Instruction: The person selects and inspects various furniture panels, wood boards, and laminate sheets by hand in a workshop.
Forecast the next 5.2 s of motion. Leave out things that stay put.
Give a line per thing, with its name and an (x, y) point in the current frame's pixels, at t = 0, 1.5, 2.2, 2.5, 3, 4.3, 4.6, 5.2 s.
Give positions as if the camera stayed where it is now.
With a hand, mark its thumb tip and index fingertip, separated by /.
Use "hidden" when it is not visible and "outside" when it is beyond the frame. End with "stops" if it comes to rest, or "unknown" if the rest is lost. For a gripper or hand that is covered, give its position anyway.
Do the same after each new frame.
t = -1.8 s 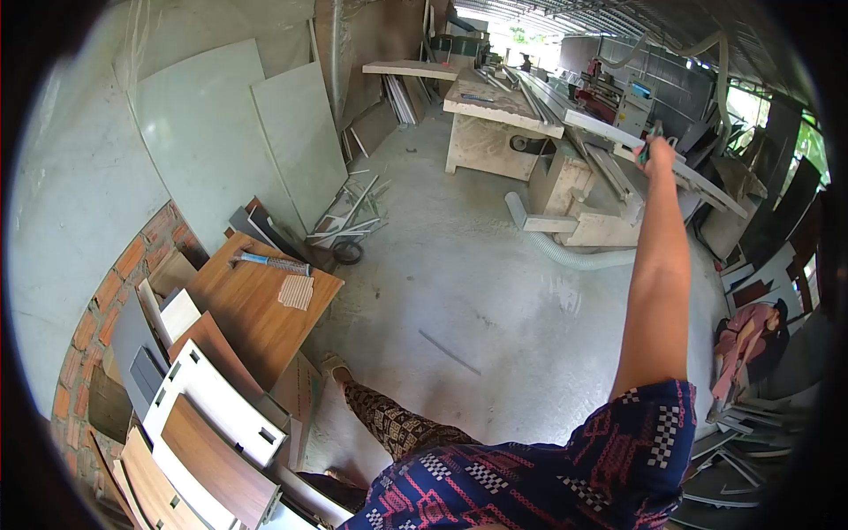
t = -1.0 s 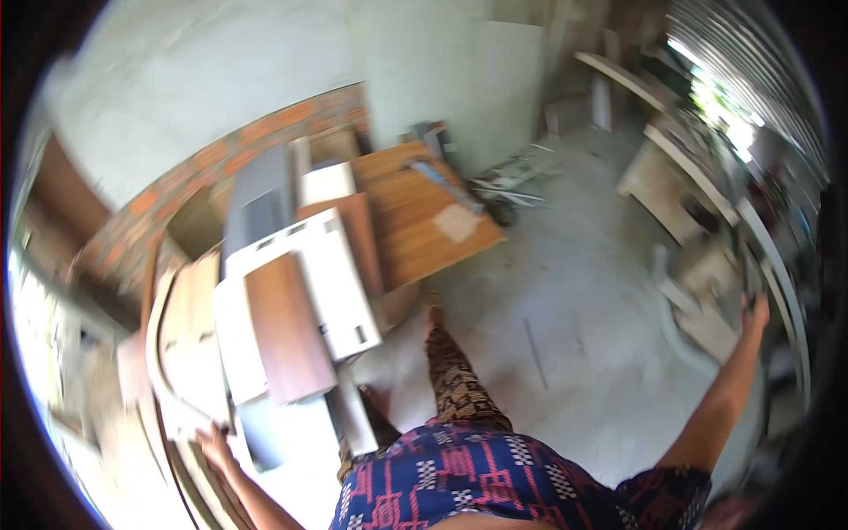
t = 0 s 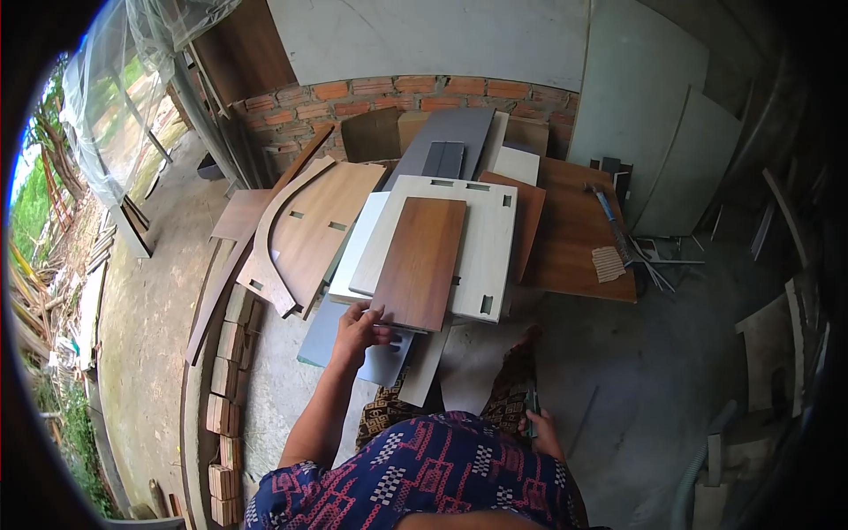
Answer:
green utility knife: (533, 411) (527, 406) (525, 403) (524, 402) (526, 409) (493, 304) (489, 288) (456, 289)
brown rectangular wood panel: (421, 262) (311, 238) (311, 221) stops
cream slotted panel: (439, 246) (439, 246) (439, 246) (439, 246) (439, 246) (444, 241) (440, 238) (418, 237)
left hand: (379, 306)/(380, 305) (272, 260)/(276, 259) (278, 237)/(268, 240) (277, 237)/(270, 237) (360, 278)/(349, 264) (358, 279)/(362, 283) (357, 271)/(362, 278) (393, 270)/(399, 264)
right hand: (528, 411)/(528, 411) (520, 410)/(524, 410) (507, 406)/(519, 408) (517, 410)/(521, 409) (522, 411)/(523, 411) (492, 317)/(488, 305) (492, 299)/(486, 292) (457, 303)/(455, 300)

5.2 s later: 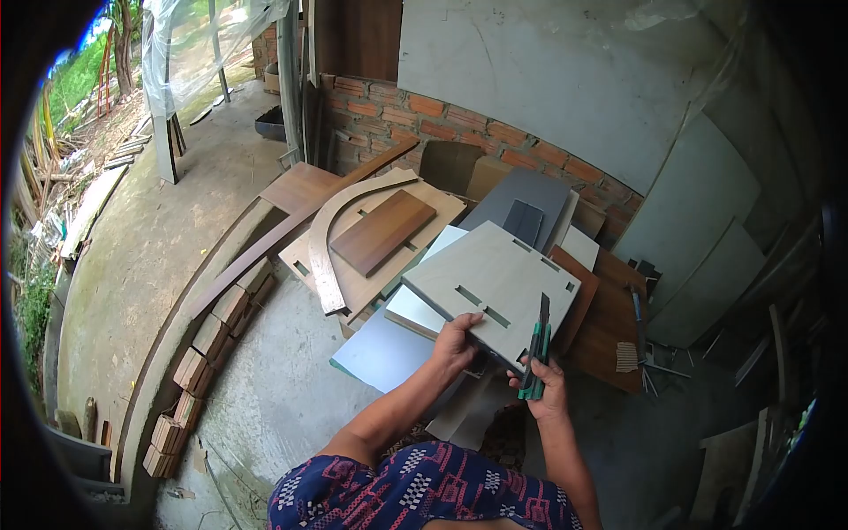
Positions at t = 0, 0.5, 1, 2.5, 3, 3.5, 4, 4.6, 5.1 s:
green utility knife: (537, 350) (572, 408) (540, 444) (521, 467) (535, 469) (521, 454) (519, 458) stops
cream slotted panel: (493, 288) (402, 232) (374, 225) stops
long dark grey plank: (522, 224) (522, 224) (522, 224) (522, 224) (522, 224) (522, 224) (522, 224) (522, 224) (499, 267)
left hand: (480, 315)/(482, 309) (374, 253)/(374, 251) (343, 237)/(346, 238) (496, 351)/(498, 307) (497, 351)/(496, 308) (498, 354)/(497, 310) (498, 353)/(495, 308) stops
right hand: (535, 362)/(530, 358) (570, 415)/(563, 412) (538, 447)/(533, 450) (521, 464)/(514, 467) (533, 471)/(530, 470) (518, 458)/(515, 458) (515, 457)/(515, 459) stops

